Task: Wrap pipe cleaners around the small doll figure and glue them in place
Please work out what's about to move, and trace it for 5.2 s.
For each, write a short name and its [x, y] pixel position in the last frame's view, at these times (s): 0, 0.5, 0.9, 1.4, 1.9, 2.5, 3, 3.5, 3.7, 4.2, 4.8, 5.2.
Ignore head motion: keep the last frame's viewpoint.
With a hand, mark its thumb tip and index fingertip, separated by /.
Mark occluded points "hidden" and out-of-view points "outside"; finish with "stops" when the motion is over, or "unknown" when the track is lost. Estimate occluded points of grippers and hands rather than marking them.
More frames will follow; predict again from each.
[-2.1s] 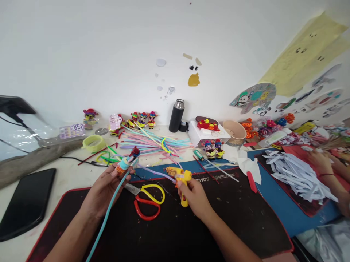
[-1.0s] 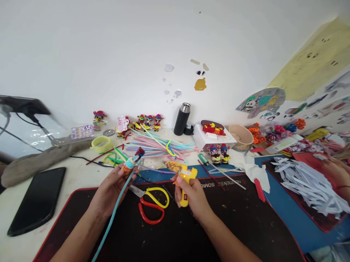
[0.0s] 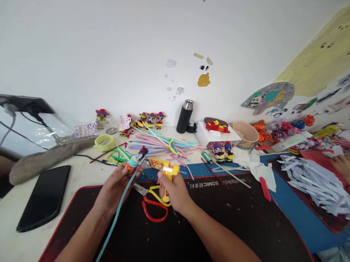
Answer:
right hand: [158, 170]/[158, 186] [157, 171]/[158, 186] [156, 173]/[158, 190] [156, 172]/[161, 191] [156, 173]/[160, 190] [153, 176]/[160, 195] stops

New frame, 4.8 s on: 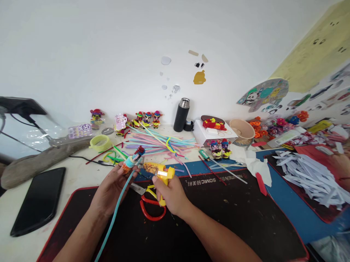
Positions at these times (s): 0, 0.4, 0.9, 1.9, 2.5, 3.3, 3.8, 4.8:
yellow hot glue gun: [162, 175] [162, 176] [163, 175] [163, 175] [162, 176] [165, 175] [164, 175] [173, 179]
right hand: [150, 176]/[158, 194] [149, 177]/[157, 193] [150, 175]/[159, 193] [151, 176]/[158, 193] [150, 178]/[157, 193] [154, 173]/[160, 192] [152, 175]/[159, 193] [163, 180]/[167, 191]

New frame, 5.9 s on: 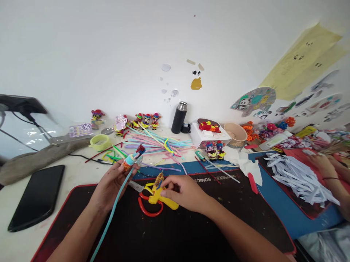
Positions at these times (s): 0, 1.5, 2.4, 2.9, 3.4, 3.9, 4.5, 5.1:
small doll figure with light blue body: [131, 159] [125, 156] [133, 158] [135, 160] [135, 160] [133, 160] stops
yellow hot glue gun: [160, 194] [154, 199] stops
long light blue pipe cleaner: [113, 210] [147, 207] [156, 202] [157, 204] [157, 205] [158, 206] [158, 204] [161, 203]
left hand: [127, 166]/[128, 161] [118, 163]/[121, 159] [129, 165]/[127, 160] [130, 166]/[130, 159] [130, 167]/[128, 161] [131, 168]/[128, 160] [130, 166]/[128, 162] [129, 166]/[129, 164]
right hand: [159, 194]/[160, 189] [137, 177]/[139, 188] [135, 185]/[148, 191] [139, 182]/[149, 189] [139, 184]/[149, 191] [139, 185]/[149, 191] [141, 184]/[150, 190] [143, 183]/[153, 190]

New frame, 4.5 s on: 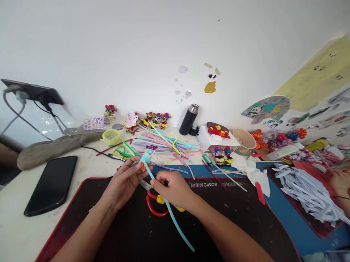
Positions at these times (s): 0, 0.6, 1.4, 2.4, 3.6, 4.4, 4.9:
small doll figure with light blue body: [146, 159] [146, 160] [149, 165] [150, 167] [154, 169] stops
long light blue pipe cleaner: [167, 205] [170, 204] [177, 208] [190, 207] [155, 173] stops
left hand: [143, 164]/[140, 159] [142, 163]/[141, 161] [147, 170]/[143, 169] [149, 173]/[144, 170] [155, 175]/[152, 170] [156, 177]/[154, 170] [157, 179]/[156, 172]
right hand: [151, 183]/[160, 190] [153, 182]/[162, 189] [155, 189]/[165, 196] [160, 183]/[167, 189] [154, 179]/[159, 178] [156, 176]/[160, 178] [156, 176]/[161, 179]

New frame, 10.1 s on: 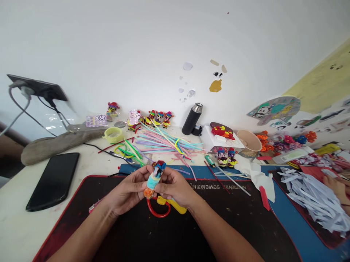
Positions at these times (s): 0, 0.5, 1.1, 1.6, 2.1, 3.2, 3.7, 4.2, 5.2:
small doll figure with light blue body: [154, 180] [154, 179] [156, 177] [156, 177] [156, 177] [166, 172] [163, 172] [160, 174] [155, 172]
long light blue pipe cleaner: [153, 183] [153, 181] [155, 179] [155, 179] [155, 180] [166, 175] [163, 174] [160, 176] [155, 174]
left hand: [149, 184]/[153, 173] [148, 184]/[154, 173] [149, 180]/[156, 169] [151, 181]/[157, 170] [151, 181]/[157, 169] [152, 171]/[152, 169] [149, 167]/[156, 174] [154, 172]/[155, 176] [153, 168]/[155, 171]
right hand: [152, 189]/[153, 179] [152, 188]/[150, 181] [155, 185]/[151, 176] [156, 185]/[151, 173] [156, 184]/[154, 177] [167, 178]/[168, 179] [163, 176]/[163, 176] [161, 180]/[160, 178] [154, 178]/[156, 176]

